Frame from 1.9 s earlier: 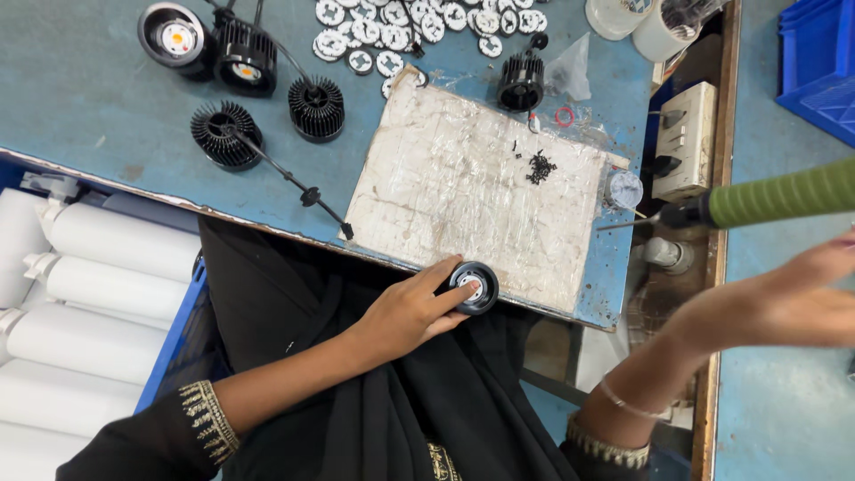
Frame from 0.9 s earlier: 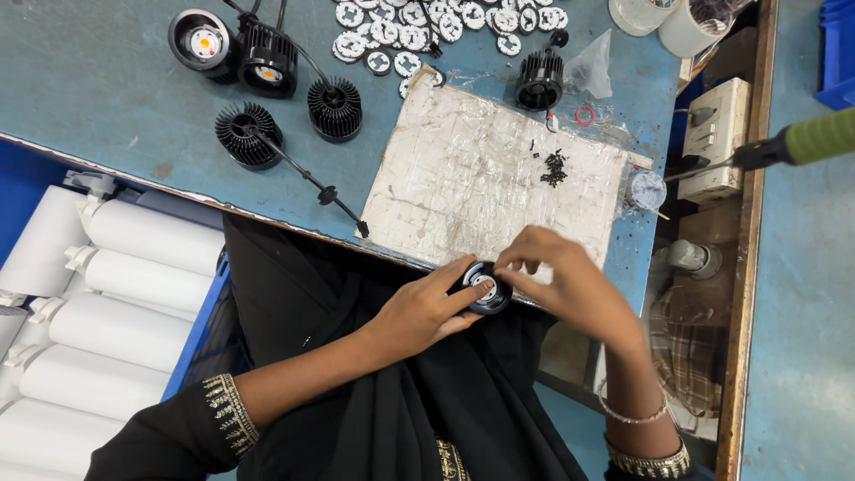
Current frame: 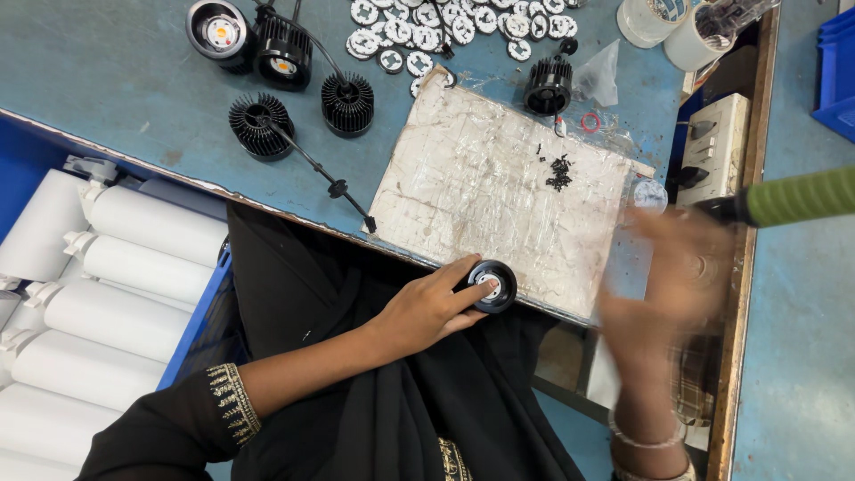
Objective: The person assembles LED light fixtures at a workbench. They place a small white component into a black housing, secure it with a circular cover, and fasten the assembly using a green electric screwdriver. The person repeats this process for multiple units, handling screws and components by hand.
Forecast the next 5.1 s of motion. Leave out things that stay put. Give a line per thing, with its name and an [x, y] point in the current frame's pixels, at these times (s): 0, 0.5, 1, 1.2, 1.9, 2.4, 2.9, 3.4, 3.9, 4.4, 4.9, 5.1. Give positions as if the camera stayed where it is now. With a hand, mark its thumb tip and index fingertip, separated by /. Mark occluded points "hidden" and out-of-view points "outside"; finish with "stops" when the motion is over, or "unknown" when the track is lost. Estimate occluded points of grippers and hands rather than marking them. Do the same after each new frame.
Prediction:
black round LED light housing with cable: [490, 286] [490, 285] [491, 286] [491, 286] [492, 286] [491, 284] [491, 283] [489, 282] [490, 283] [490, 296] [507, 280] [511, 193]
green electric screwdriver: [791, 198] [786, 152] [720, 308] [703, 315] [694, 301] [685, 278] [699, 261] [714, 260] [730, 257] [823, 215] [854, 203] [850, 205]
left hand: [479, 316]/[490, 281] [479, 315]/[488, 280] [480, 317]/[491, 282] [481, 317]/[492, 282] [479, 316]/[491, 281] [479, 317]/[490, 280] [478, 317]/[490, 279] [479, 315]/[492, 278] [478, 315]/[490, 279] [470, 324]/[493, 294] [507, 318]/[510, 226] [532, 243]/[508, 151]
right hand: [587, 257]/[603, 236] [854, 163]/[819, 154] outside/[747, 275] [814, 441]/[688, 273] [775, 419]/[670, 256] [757, 385]/[641, 241] [765, 352]/[635, 222] [731, 342]/[603, 218] [799, 337]/[642, 219] outside/[824, 181] outside/[839, 170] outside/[825, 172]

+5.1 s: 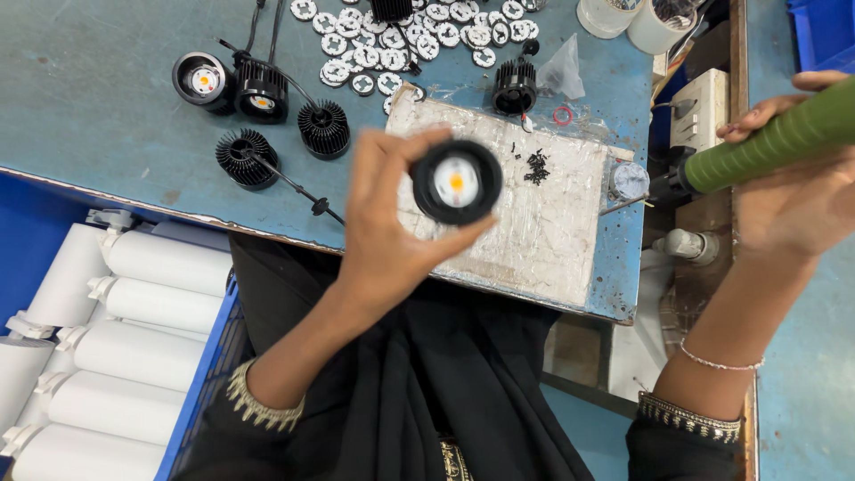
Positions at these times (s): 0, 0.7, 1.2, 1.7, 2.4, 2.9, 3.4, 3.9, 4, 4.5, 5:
black round LED light housing with cable: [456, 182] [476, 259] [479, 264] [479, 261] stops
left hand: [486, 227]/[442, 142] [508, 280]/[464, 232] [479, 294]/[472, 243] [484, 293]/[478, 253] stops
right hand: outside/[777, 121] [846, 183]/[787, 136] [528, 209]/[538, 218] [504, 195]/[504, 187] [543, 184]/[549, 179] [544, 183]/[550, 177] [548, 184]/[553, 181] [517, 241]/[512, 236] [506, 262]/[501, 253] [492, 265]/[497, 258] [827, 118]/[799, 112]

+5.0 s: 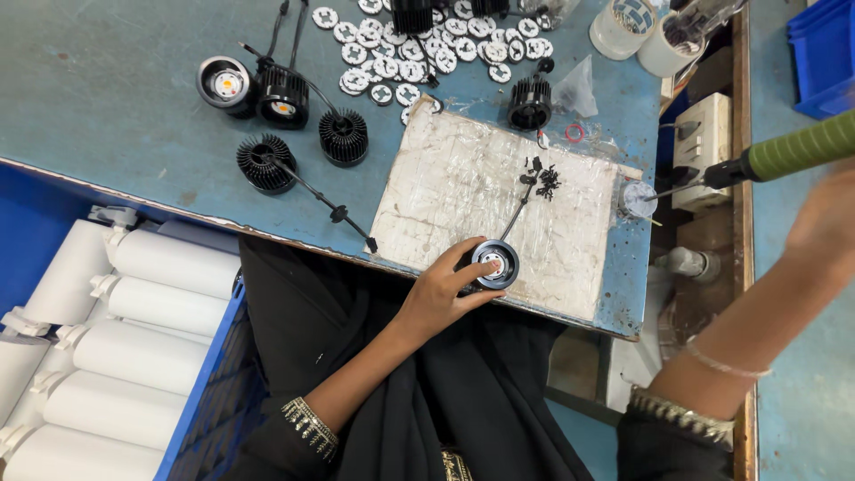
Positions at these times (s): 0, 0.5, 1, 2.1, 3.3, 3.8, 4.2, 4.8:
green electric screwdriver: [795, 151] [774, 223] [664, 273] [667, 262] [691, 212] [655, 186] [617, 184] [712, 190]
left hand: [497, 296]/[492, 264] [497, 294]/[492, 263] [498, 292]/[494, 262] [499, 291]/[493, 263] [501, 295]/[494, 263] [501, 289]/[493, 260] [502, 289]/[495, 260] [506, 290]/[488, 234]
right hand: [837, 142]/[810, 135] outside/[813, 201] [802, 376]/[703, 240] [764, 348]/[670, 225] [778, 293]/[682, 194] [732, 259]/[660, 179] [630, 199]/[656, 178] [701, 177]/[731, 147]

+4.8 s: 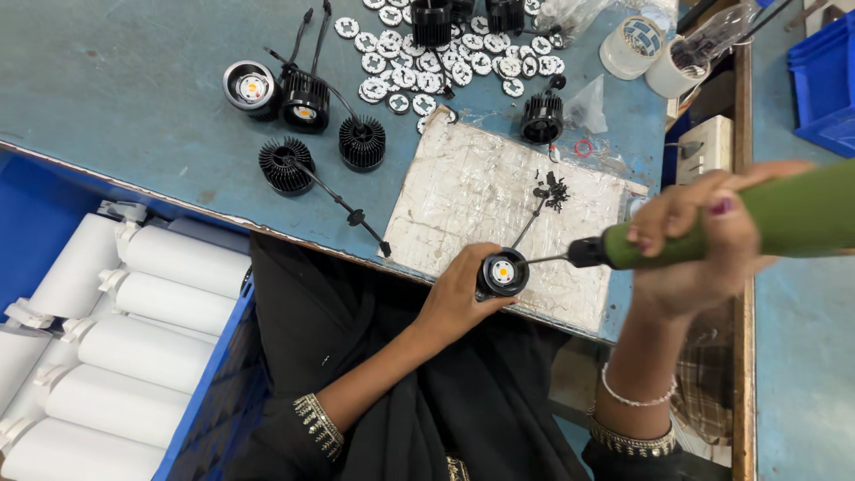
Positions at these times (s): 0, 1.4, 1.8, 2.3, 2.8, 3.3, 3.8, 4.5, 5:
black round LED light housing with cable: [504, 273] [524, 280] [527, 278] [526, 276] stops
green electric screwdriver: [735, 223] [788, 318] [765, 304] [752, 297] [735, 305] [713, 319] [742, 278] [815, 257] outside
left hand: [513, 302]/[498, 246] [535, 313]/[527, 254] [521, 311]/[529, 278] [522, 309]/[525, 279] [524, 306]/[521, 276] [522, 302]/[520, 274] [521, 300]/[516, 272] [524, 305]/[523, 267] [522, 303]/[514, 249]
right hand: [714, 204]/[743, 177] [794, 304]/[803, 284] [735, 284]/[763, 268] [712, 281]/[742, 261] [701, 264]/[748, 261] [687, 274]/[784, 271] [690, 242]/[717, 243] [808, 234]/[812, 238] [624, 272]/[623, 265]

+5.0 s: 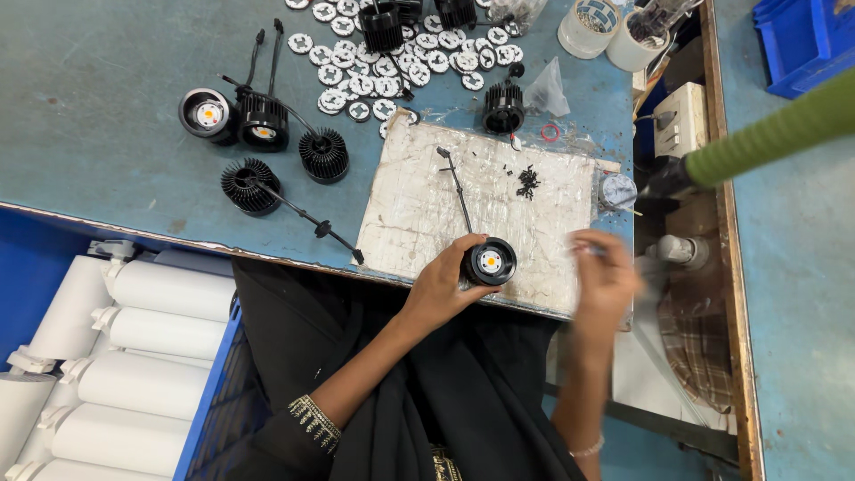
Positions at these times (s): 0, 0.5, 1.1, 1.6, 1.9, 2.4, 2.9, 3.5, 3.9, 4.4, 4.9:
green electric screwdriver: [764, 140] [764, 140] [764, 140] [764, 140] [764, 140] outside outside [804, 146] [793, 156] [779, 193] [681, 202]
left hand: [497, 290]/[480, 238] [497, 294]/[480, 240] [500, 301]/[479, 245] [500, 303]/[479, 245] [499, 303]/[478, 246] [502, 297]/[482, 239] [498, 289]/[482, 238] [519, 294]/[516, 261] [517, 282]/[514, 278] [483, 276]/[477, 237] [506, 295]/[483, 212]
right hand: [583, 245]/[582, 238] [520, 249]/[520, 251] [521, 255]/[521, 258] [517, 258]/[520, 259] [517, 261]/[519, 260] outside outside/[802, 113] outside/[738, 153] outside/[736, 164] outside/[722, 196] [751, 262]/[638, 196]

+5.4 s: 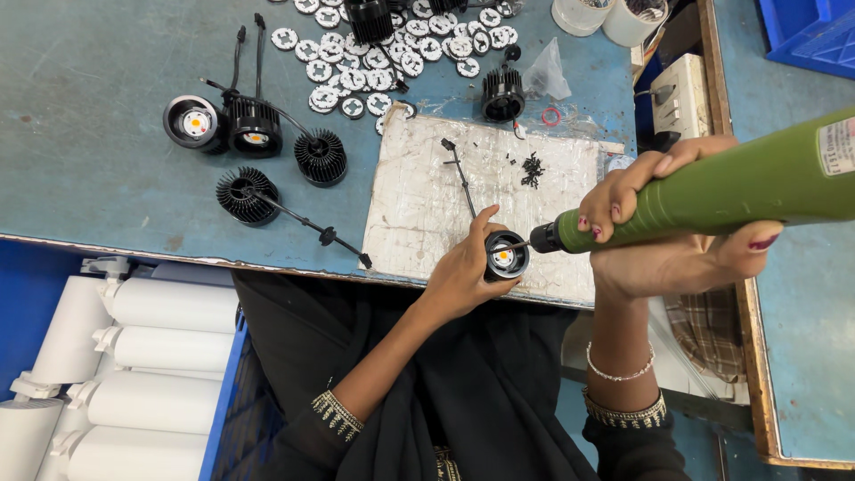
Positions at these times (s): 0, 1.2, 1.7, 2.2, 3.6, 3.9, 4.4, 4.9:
green electric screwdriver: [701, 194] [740, 210] [721, 225] [706, 240] [697, 184] [688, 183] [704, 144] [805, 180]
left hand: [517, 281]/[493, 205] [519, 281]/[497, 213] [517, 281]/[502, 215] [519, 281]/[503, 212] [515, 279]/[496, 213] [514, 276]/[498, 211] [514, 271]/[496, 211] [511, 267]/[504, 233]
right hand: [781, 246]/[663, 182] [696, 177]/[719, 175] [686, 192]/[709, 187] [655, 234]/[704, 200] [656, 174]/[694, 152] [647, 172]/[688, 147] [639, 150]/[662, 127] [721, 241]/[761, 234]

